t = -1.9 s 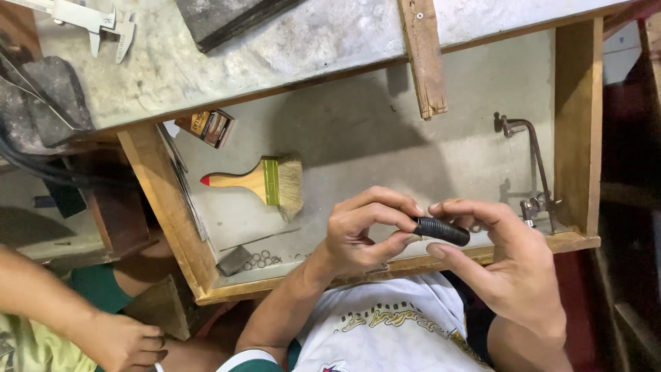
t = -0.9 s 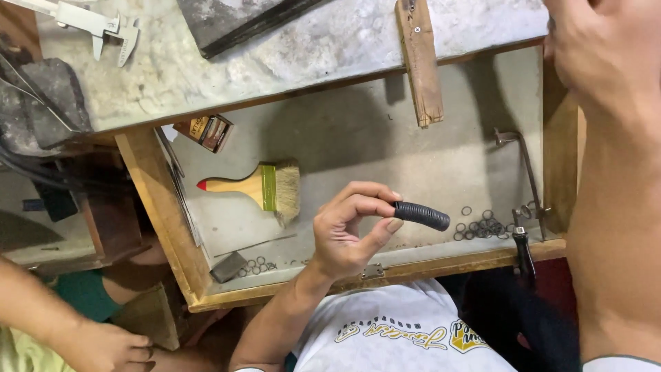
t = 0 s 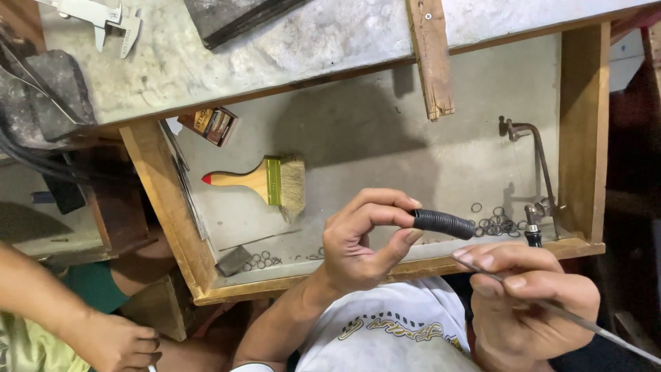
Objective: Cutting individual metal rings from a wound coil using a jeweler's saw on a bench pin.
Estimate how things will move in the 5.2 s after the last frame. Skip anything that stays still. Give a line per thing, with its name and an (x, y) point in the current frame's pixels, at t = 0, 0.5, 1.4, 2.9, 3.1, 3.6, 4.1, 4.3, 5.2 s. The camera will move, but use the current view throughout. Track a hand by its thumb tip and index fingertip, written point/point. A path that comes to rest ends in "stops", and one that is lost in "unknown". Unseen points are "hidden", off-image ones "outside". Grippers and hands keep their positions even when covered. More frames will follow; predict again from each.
black wound wire coil: (444, 223) (442, 234) (444, 223) (442, 223) (442, 223) (441, 222) (431, 220) (431, 220) (422, 258)
thin steel file: (553, 308) (540, 317) (506, 307) (509, 304) (508, 305) (507, 304) (571, 266) (588, 132) (543, 37)
left hand: (415, 229)/(410, 221) (414, 243)/(408, 236) (417, 234)/(413, 224) (416, 234)/(412, 225) (416, 234)/(412, 225) (414, 231)/(411, 224) (407, 223)/(404, 213) (405, 223)/(402, 214) (403, 250)/(411, 245)
right hand: (480, 278)/(517, 281) (470, 275)/(489, 278) (441, 248)/(460, 256) (439, 247)/(456, 253) (438, 246)/(456, 253) (431, 244)/(449, 249) (516, 228)/(514, 225) (531, 134)/(534, 133) (419, 274)/(434, 252)

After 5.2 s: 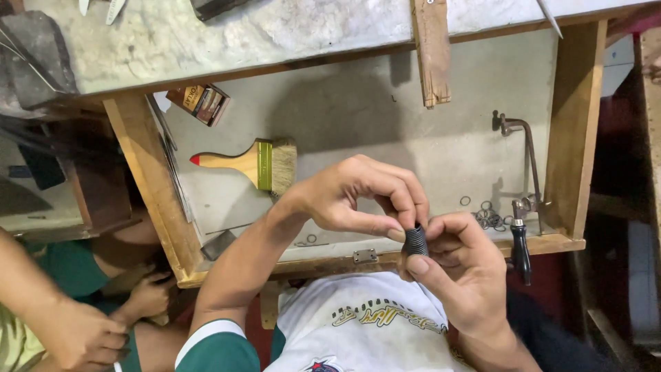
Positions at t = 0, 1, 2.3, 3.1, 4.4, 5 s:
black wound wire coil: (416, 243) (413, 244) (431, 205) (422, 151) (423, 116) (422, 114)
left hand: (400, 233)/(407, 229) (400, 239)/(407, 236) (346, 32)/(341, 34) (420, 159)/(414, 139) (420, 124)/(421, 98) (420, 117)/(421, 99)
right hand: (412, 259)/(428, 239) (406, 259)/(426, 245) (422, 212)/(433, 194) (446, 151)/(461, 125) (426, 118)/(444, 116) (426, 116)/(444, 115)

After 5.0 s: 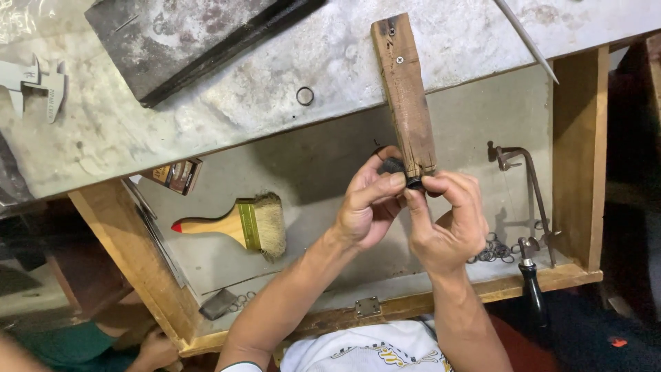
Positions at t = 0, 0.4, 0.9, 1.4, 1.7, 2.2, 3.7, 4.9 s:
jeweler's saw with black handle: (539, 217) (539, 217) (539, 217) (538, 216) (537, 216) (551, 237) (468, 179) (428, 198)
right hand: (407, 181)/(426, 179) (407, 180)/(426, 177) (407, 178)/(427, 176) (426, 208)/(471, 192) (511, 258)/(534, 258) (518, 261)/(538, 263) (426, 233)/(430, 204) (416, 244)/(421, 223)

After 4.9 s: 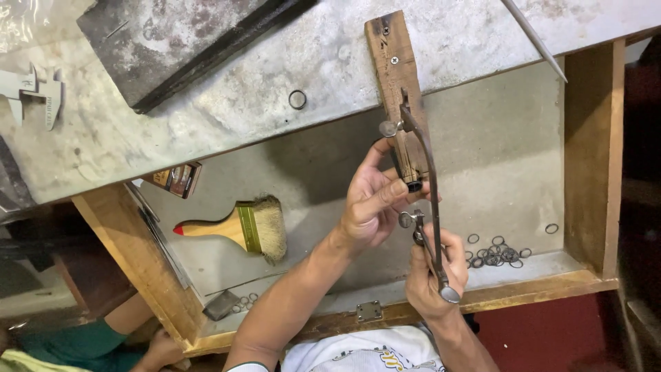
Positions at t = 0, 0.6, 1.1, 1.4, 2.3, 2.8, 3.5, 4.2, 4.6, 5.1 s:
jeweler's saw with black handle: (434, 202) (430, 201) (432, 201) (428, 198) (429, 204) (434, 212) (430, 188) (430, 187) (429, 186) (429, 214)
right hand: (419, 250)/(425, 229) (422, 253)/(430, 231) (421, 253)/(428, 231) (423, 263)/(429, 241) (420, 267)/(434, 237) (422, 272)/(430, 246) (419, 257)/(427, 229) (419, 253)/(426, 226) (419, 252)/(425, 225) (421, 269)/(431, 240)

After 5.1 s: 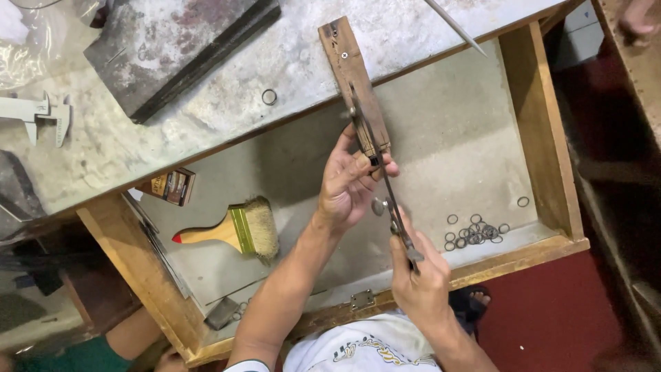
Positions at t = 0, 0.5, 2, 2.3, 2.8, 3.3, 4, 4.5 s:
black wound wire coil: (375, 160) (376, 161) (374, 161) (374, 161) (374, 161) (374, 161) (375, 159) (390, 186)
jeweler's saw with black handle: (386, 178) (385, 172) (383, 242) (388, 246) (444, 246) (508, 204) (461, 257) (461, 257)
left hand: (368, 162)/(366, 126) (369, 163)/(365, 123) (387, 218)/(390, 214) (383, 221)/(389, 225) (395, 211)/(394, 212) (424, 219)/(423, 208) (388, 210)/(383, 201) (272, 120)/(260, 103)
right hand: (394, 239)/(400, 211) (395, 237)/(399, 211) (400, 261)/(403, 240) (396, 258)/(399, 239) (433, 264)/(429, 245) (499, 250)/(514, 232) (359, 168)/(386, 149) (389, 193)/(384, 169)

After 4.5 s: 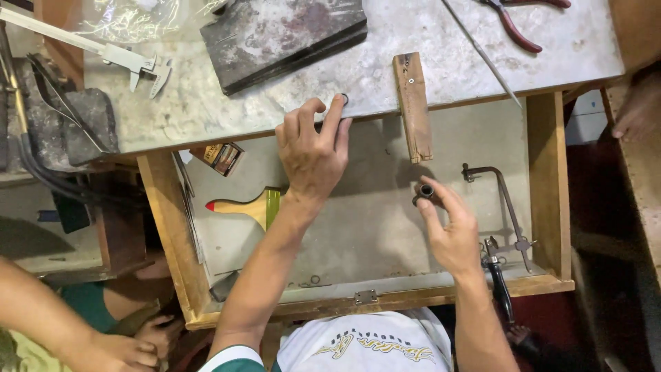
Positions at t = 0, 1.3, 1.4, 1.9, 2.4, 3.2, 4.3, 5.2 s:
black wound wire coil: (424, 194) (460, 255) (462, 257) (463, 264) (463, 264) (461, 266) (457, 263) (450, 257)
single dark metal ring: (343, 99) (434, 247) (435, 249) (436, 254) (434, 256) hidden hidden hidden
left hand: (346, 118)/(342, 102) (431, 259)/(432, 249) (432, 261)/(433, 251) (433, 263)/(436, 255) (431, 263)/(434, 255) (433, 265)/(433, 256) (428, 258)/(429, 255) (422, 254)/(421, 250)
right hand: (423, 200)/(422, 180) (448, 259)/(457, 244) (447, 262)/(458, 247) (447, 269)/(459, 254) (445, 271)/(458, 254) (443, 270)/(455, 255) (438, 268)/(451, 253) (433, 262)/(444, 245)

